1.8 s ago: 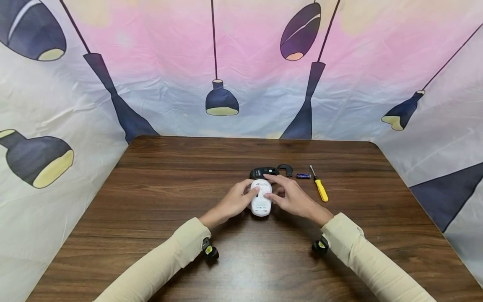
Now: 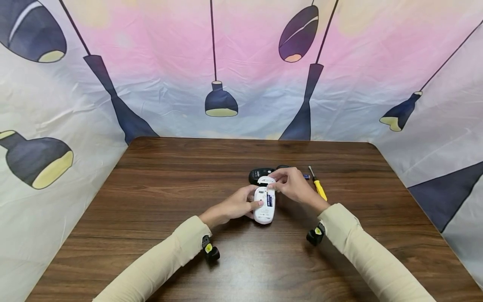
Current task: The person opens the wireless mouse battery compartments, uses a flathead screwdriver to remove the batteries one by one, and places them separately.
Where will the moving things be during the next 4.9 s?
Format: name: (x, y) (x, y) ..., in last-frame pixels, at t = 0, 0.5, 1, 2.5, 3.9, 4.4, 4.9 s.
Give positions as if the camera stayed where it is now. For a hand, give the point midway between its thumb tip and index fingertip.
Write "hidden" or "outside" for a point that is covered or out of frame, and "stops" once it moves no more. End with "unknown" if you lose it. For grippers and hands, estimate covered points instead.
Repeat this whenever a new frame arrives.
white wireless mouse: (263, 206) (265, 202) (261, 204) (255, 198) (252, 193) (252, 188) (252, 186)
white battery cover: (268, 180) (271, 171) (286, 183) (287, 190) stops
yellow-handled screwdriver: (318, 185) (318, 185) (318, 185) (318, 185) (314, 180) (312, 169) (304, 163)
blue AA battery: (269, 200) (271, 196) (267, 197) (261, 193) (259, 193) (259, 189) (258, 187)
left hand: (258, 199) (259, 198) (254, 198) (250, 195) (247, 193) (248, 187) (246, 184)
right hand: (263, 182) (266, 172) (279, 183) (289, 177) (316, 193) (318, 179) (313, 169)

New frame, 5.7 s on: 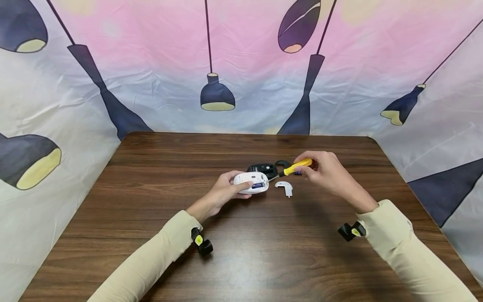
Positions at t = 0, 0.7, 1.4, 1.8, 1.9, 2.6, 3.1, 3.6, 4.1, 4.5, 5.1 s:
yellow-handled screwdriver: (289, 170) (285, 175) (288, 176) (292, 181) (292, 183) (293, 187) (293, 190) (293, 188) (296, 184) (315, 180) (322, 182)
right hand: (290, 168) (282, 173) (289, 174) (295, 180) (295, 181) (295, 188) (294, 189) (295, 188) (302, 183) (319, 187) (321, 190)

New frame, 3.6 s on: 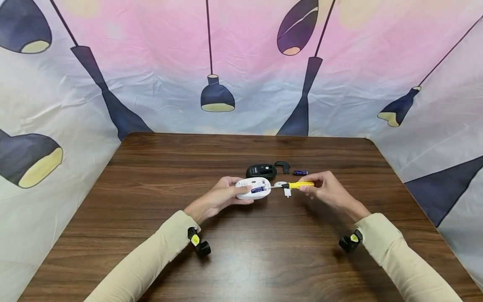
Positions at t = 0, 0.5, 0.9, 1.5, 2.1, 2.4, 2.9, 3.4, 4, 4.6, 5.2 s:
yellow-handled screwdriver: (291, 185) (294, 182) (313, 178) (320, 180) stops
right hand: (294, 188) (300, 183) (318, 187) (320, 190) (318, 190) (317, 186) (287, 185) (262, 186) (260, 192) stops

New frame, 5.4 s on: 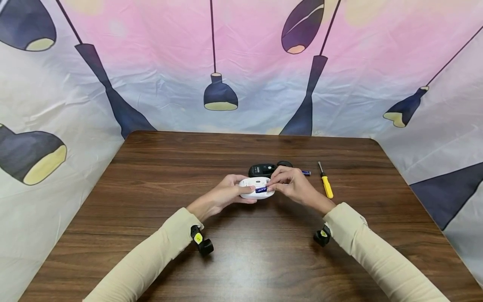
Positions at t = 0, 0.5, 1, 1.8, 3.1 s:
blue AA battery: (262, 190) (261, 188) (262, 189) (288, 182) (305, 189)
left hand: (250, 188) (250, 187) (249, 187) (244, 186) (240, 188)
right hand: (261, 188) (261, 185) (259, 188) (289, 181) (304, 189)

